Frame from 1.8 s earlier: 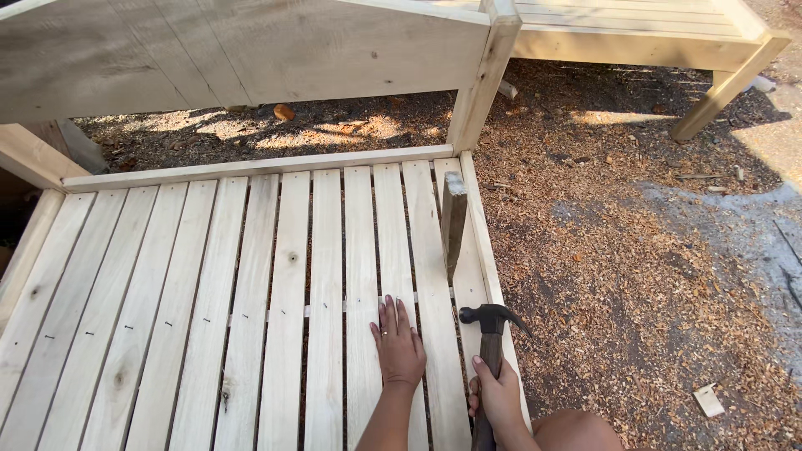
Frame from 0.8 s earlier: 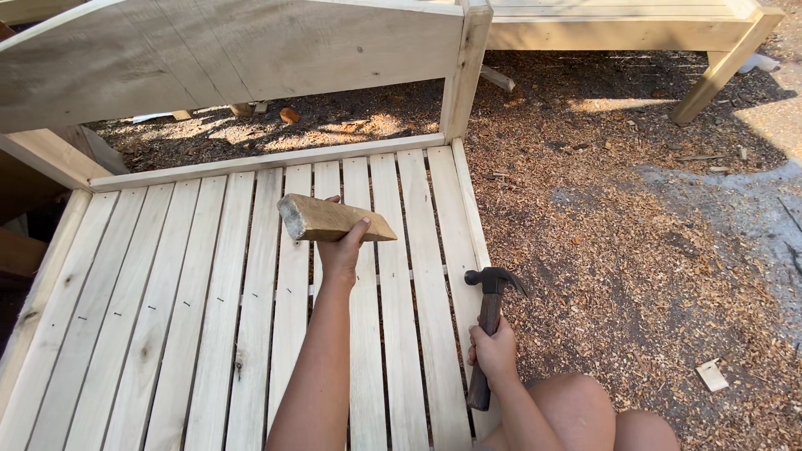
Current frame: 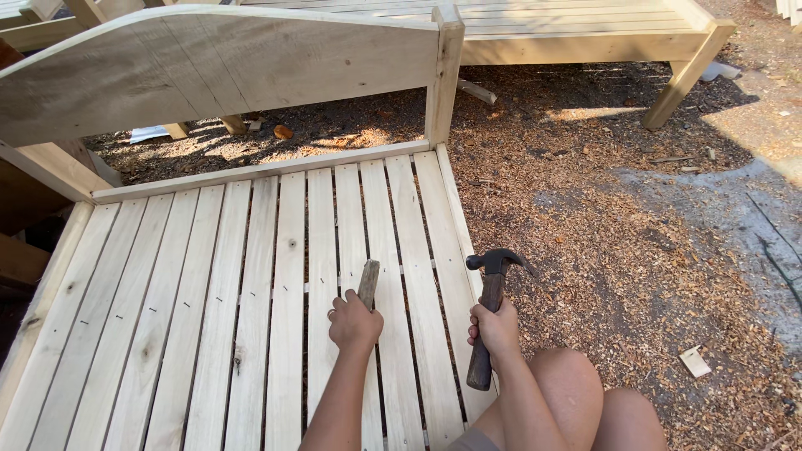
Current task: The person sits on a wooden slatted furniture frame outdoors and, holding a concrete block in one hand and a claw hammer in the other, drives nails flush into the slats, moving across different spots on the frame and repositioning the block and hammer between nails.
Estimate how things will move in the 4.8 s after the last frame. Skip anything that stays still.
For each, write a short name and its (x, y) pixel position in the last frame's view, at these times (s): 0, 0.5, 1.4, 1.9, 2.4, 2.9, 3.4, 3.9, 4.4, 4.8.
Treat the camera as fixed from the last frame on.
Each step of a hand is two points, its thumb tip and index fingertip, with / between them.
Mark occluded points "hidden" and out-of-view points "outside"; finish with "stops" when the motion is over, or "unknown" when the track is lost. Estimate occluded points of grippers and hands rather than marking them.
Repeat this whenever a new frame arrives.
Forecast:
claw hammer with dark wooden handle: (489, 303) (481, 316) (468, 316) (468, 316) (468, 316) (457, 316) (461, 313) (463, 318) (475, 275) (467, 271)
tapered wooden wedge block: (366, 291) (364, 350) (364, 350) (364, 350) (364, 350) (368, 332) (319, 254) (380, 243) (412, 231) (411, 231)
left hand: (371, 317)/(353, 296) (433, 305)/(426, 286) (437, 305)/(427, 289) (438, 306)/(433, 296) (421, 287)/(420, 279) (397, 319)/(366, 293) (331, 255)/(298, 234) (398, 250)/(384, 223) (436, 254)/(418, 218) (436, 253)/(418, 220)
right hand: (473, 308)/(480, 302) (465, 322)/(471, 314) (453, 321)/(457, 314) (454, 321)/(457, 314) (453, 322)/(457, 314) (445, 327)/(452, 321) (445, 320)/(455, 321) (450, 328)/(457, 322) (452, 287)/(464, 272) (446, 282)/(462, 266)

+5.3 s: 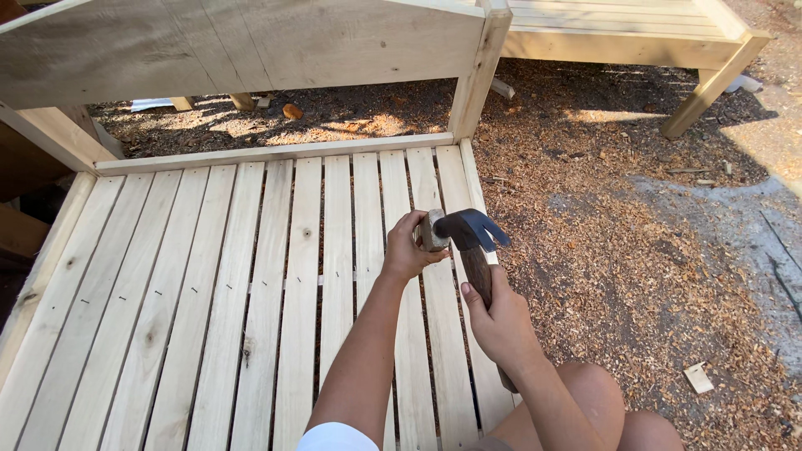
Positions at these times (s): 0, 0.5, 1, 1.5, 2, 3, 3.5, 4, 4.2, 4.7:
claw hammer with dark wooden handle: (479, 274) (484, 278) (490, 270) (480, 288) (441, 289) (456, 279) (428, 299) (443, 320) stops
tapered wooden wedge block: (430, 233) (431, 232) (431, 236) (431, 236) (431, 236) (431, 236) (431, 236) (431, 236) (440, 285) (435, 288)
left hand: (449, 253)/(434, 221) (448, 256)/(433, 220) (407, 333)/(405, 314) (416, 339)/(412, 322) (418, 342)/(415, 324) (413, 342)/(389, 316) (413, 339)/(389, 312) (394, 312)/(374, 290) (428, 269)/(399, 265) (447, 270)/(438, 282)
right hand: (464, 280)/(480, 273) (470, 288)/(480, 294) (469, 291)/(474, 278) (462, 302)/(472, 304) (424, 305)/(434, 298) (431, 294)/(440, 285) (422, 306)/(436, 308) (437, 334)/(445, 320) (438, 333)/(443, 316) (441, 342)/(456, 344)

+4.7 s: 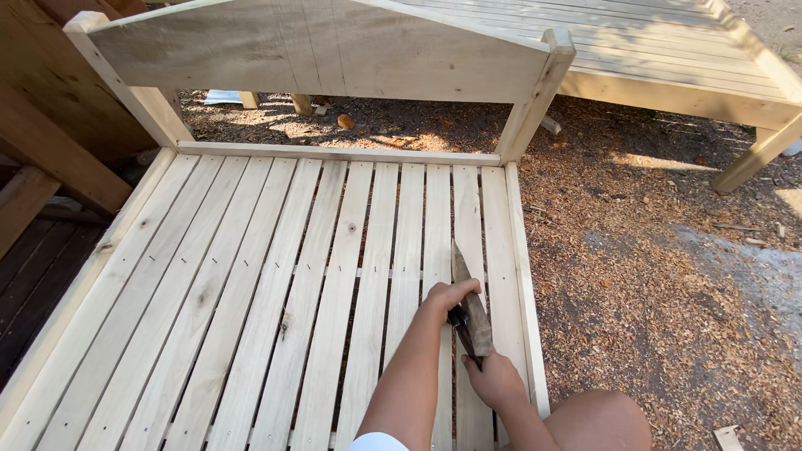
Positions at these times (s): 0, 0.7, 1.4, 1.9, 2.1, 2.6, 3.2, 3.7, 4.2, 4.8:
claw hammer with dark wooden handle: (465, 338) (487, 345) (493, 331) (497, 302) (486, 309) (492, 293) (507, 279) (515, 246) (500, 263) (502, 293)
tapered wooden wedge block: (470, 301) (408, 299) (432, 267) (440, 251) (438, 252) (438, 247) (439, 240) (436, 228) stops
left hand: (480, 288)/(469, 299) (417, 265)/(425, 296) (421, 254)/(443, 258) (429, 247)/(443, 246) (429, 245)/(444, 243) (429, 331)/(420, 305) (455, 258)/(431, 249) (455, 249)/(430, 241) (453, 253)/(431, 246) (417, 345)/(413, 322)
right hand: (465, 358)/(479, 364) (476, 347)/(486, 360) (481, 332)/(484, 346) (482, 311)/(496, 314) (476, 313)/(490, 312) (477, 300)/(489, 315) (496, 291)/(507, 307) (495, 265)/(514, 277) (486, 274)/(503, 289) (486, 306)/(493, 317)

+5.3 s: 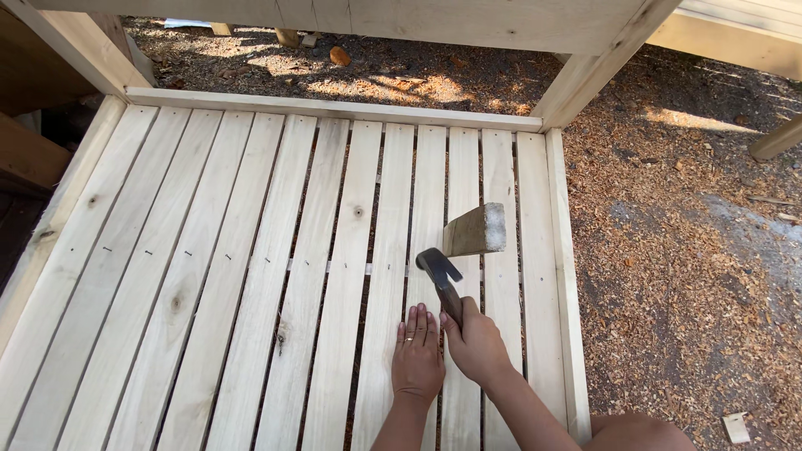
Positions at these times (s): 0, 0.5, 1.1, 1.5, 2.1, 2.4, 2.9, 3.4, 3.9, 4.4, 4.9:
claw hammer with dark wooden handle: (451, 302) (460, 300) (449, 294) (447, 296) (521, 346) (559, 339) (541, 340) (522, 336) (497, 340) (508, 329) (506, 264)
tapered wooden wedge block: (475, 231) (475, 231) (475, 231) (475, 231) (475, 231) (539, 303) (524, 312) (453, 300) (413, 308) (409, 293) (410, 222)
left hand: (435, 342)/(428, 313) (436, 343)/(430, 316) (435, 344)/(431, 317) (436, 340)/(429, 314) (436, 340)/(439, 325) (520, 359)/(534, 315) (512, 341)/(503, 318) (457, 335)/(432, 303) (426, 318)/(401, 295) (450, 279)/(400, 253) (423, 230)/(409, 227)
right hand: (446, 310)/(457, 306) (445, 306)/(454, 301) (442, 299)/(457, 307) (440, 304)/(450, 294) (497, 356)/(505, 354) (526, 349)/(537, 339) (514, 357)/(522, 346) (500, 356)/(507, 343) (481, 362)/(484, 346) (486, 351)/(491, 335) (480, 285)/(495, 277)

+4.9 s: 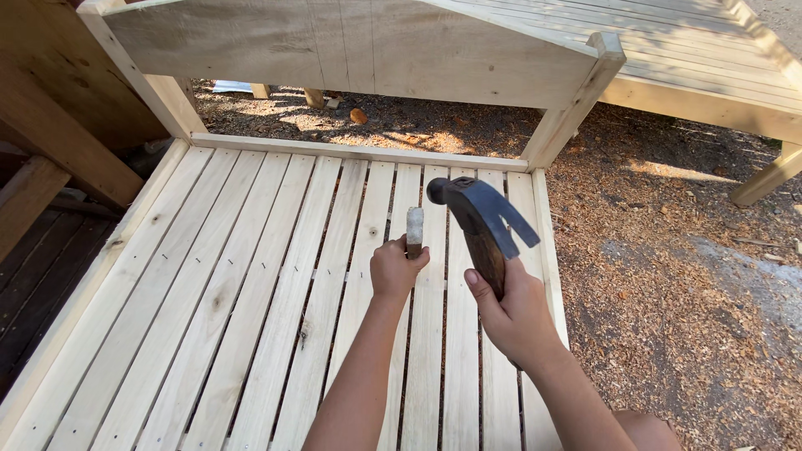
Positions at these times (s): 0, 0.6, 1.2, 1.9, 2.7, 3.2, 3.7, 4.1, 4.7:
claw hammer with dark wooden handle: (489, 259) (467, 267) (485, 253) (480, 270) (421, 301) (427, 313) (426, 311) (421, 310) (458, 379)
tapered wooden wedge block: (415, 234) (427, 242) stops
left hand: (427, 250)/(415, 249) (437, 254)/(424, 249) (438, 256)/(424, 248) (388, 282)/(381, 274) (408, 353)/(405, 332) (408, 359)/(395, 330) (405, 356)/(387, 328) (405, 353)/(387, 325) (390, 322)/(384, 301)
right hand: (468, 275)/(481, 272) (454, 273)/(475, 283) (470, 274)/(484, 283) (464, 279)/(472, 292) (411, 300)/(421, 303) (418, 319)/(428, 324) (418, 316)/(430, 321) (414, 315)/(431, 319) (465, 406)/(471, 403)

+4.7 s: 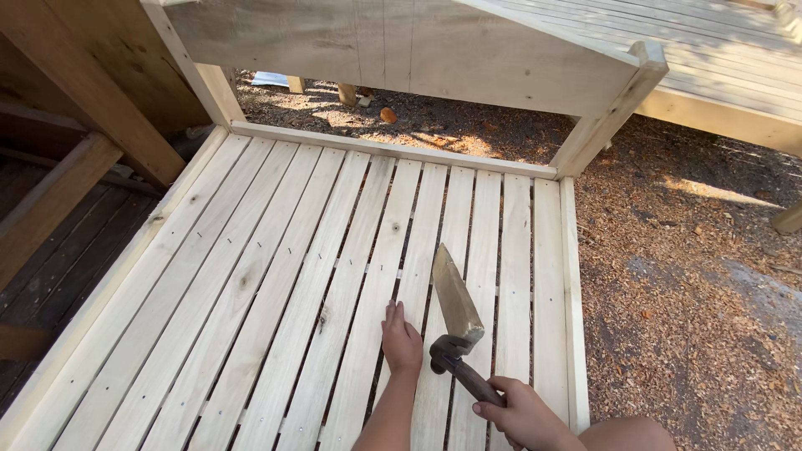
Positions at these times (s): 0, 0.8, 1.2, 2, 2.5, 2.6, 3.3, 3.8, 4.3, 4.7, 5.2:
claw hammer with dark wooden handle: (470, 378) (716, 270) (556, 243) (466, 240) (456, 285) (456, 287) (455, 287) (455, 287) (448, 282) (443, 290) (446, 291)
tapered wooden wedge block: (456, 298) (539, 211) (471, 251) (294, 290) (320, 277) (323, 279) (347, 294) (355, 268) (377, 287) (396, 313) (403, 322)
left hand: (406, 317)/(401, 297) (552, 185)/(554, 201) (444, 220)/(476, 222) (275, 277)/(313, 278) (307, 269)/(336, 272) (306, 270)/(339, 274) (333, 274)/(353, 286) (365, 294)/(354, 258) (383, 347)/(393, 309) (404, 390)/(414, 354) (421, 285)/(407, 250)
right hand: (475, 406)/(481, 404) (673, 280)/(661, 262) (524, 260)/(525, 241) (455, 245)/(459, 249) (440, 291)/(445, 294) (441, 293)/(446, 295) (439, 294)/(444, 296) (439, 292)/(444, 294) (431, 288)/(436, 293) (433, 306)/(451, 303) (446, 278)/(454, 254)

